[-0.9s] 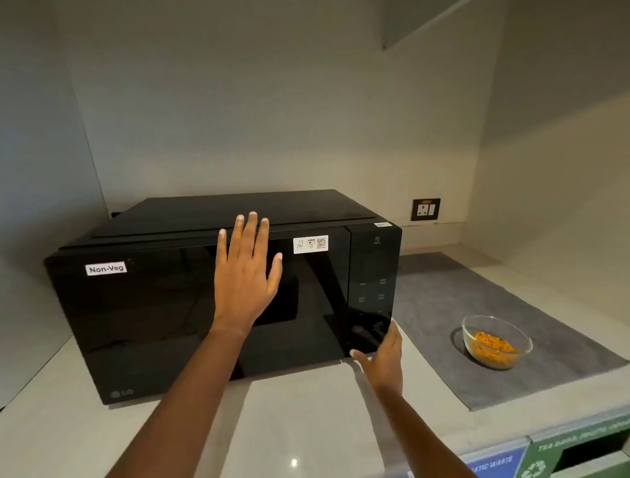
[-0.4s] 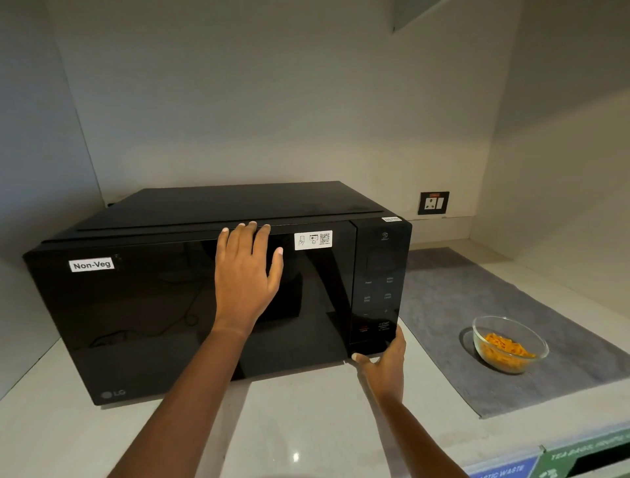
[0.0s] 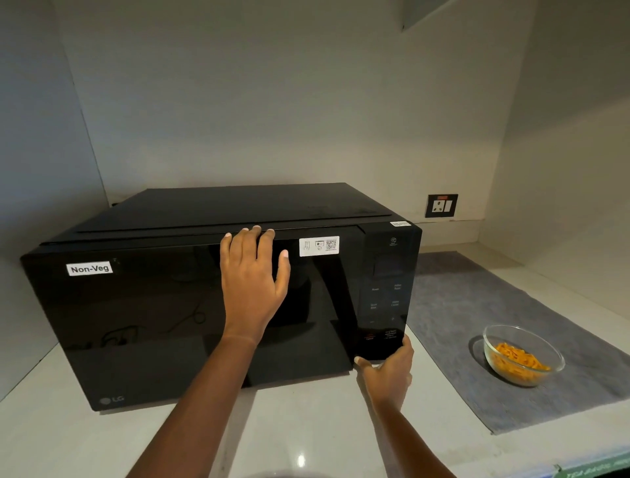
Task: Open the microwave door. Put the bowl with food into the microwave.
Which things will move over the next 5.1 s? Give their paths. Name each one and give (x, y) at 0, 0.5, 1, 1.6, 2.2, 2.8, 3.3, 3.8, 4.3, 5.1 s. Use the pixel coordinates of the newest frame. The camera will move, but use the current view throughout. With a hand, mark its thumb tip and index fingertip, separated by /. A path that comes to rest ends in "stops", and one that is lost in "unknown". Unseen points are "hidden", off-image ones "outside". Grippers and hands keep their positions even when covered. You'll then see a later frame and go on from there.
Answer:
black microwave door: (204, 315) (210, 334) (201, 395) outside outside outside hidden hidden hidden (26, 346)
glass bowl of orange food: (521, 357) (521, 357) (521, 357) (521, 357) (521, 357) (521, 357) (521, 357) (517, 357) (494, 372) (297, 375)
left hand: (278, 251)/(265, 240) (279, 267)/(265, 258) (265, 312)/(256, 289) (104, 351)/(87, 376) outside (78, 385)/outside (459, 358)/(427, 329) (481, 337)/(487, 346) (462, 360)/(460, 350) (260, 368)/(273, 356)
right hand: (351, 357)/(390, 335) (379, 308)/(382, 291) (369, 336)/(340, 365) outside unknown

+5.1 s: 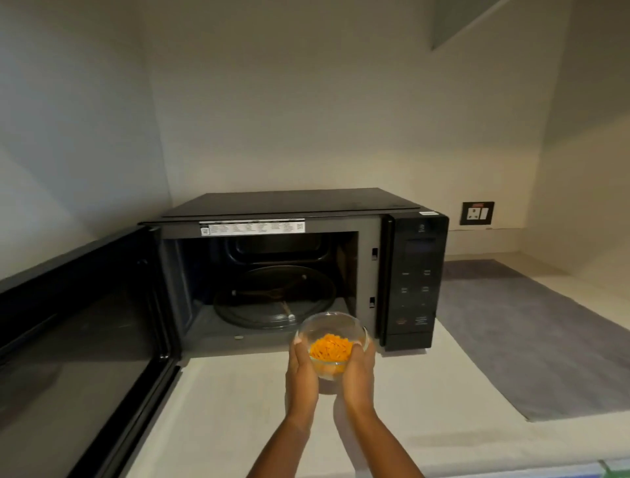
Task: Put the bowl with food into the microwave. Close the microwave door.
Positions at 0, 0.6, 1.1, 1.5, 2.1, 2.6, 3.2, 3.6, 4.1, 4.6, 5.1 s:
black microwave door: (79, 365) (79, 365) (79, 365) (79, 365) (79, 365) (79, 365) (79, 365) outside (100, 400) (235, 357) (262, 306)
glass bowl of orange food: (332, 346) (280, 285) (273, 274) (273, 276) (275, 280) (274, 277) (274, 277) (274, 277) (274, 277) (274, 277) hidden
left hand: (299, 338)/(311, 332) (253, 274)/(257, 277) (250, 262)/(255, 266) (251, 264)/(255, 267) (253, 266)/(256, 273) (275, 306)/(251, 286) (235, 341)/(217, 307) (118, 277)/(55, 239) (91, 283)/(100, 275) (211, 248)/(204, 246) (281, 247)/(266, 218)
right hand: (353, 345)/(356, 330) (297, 274)/(302, 274) (287, 258)/(287, 262) (289, 261)/(282, 267) (289, 263)/(291, 270) (298, 307)/(312, 284) (326, 406)/(330, 392) (314, 425)/(314, 403) (307, 356)/(308, 343) (366, 207)/(336, 252) (370, 252)/(361, 216)

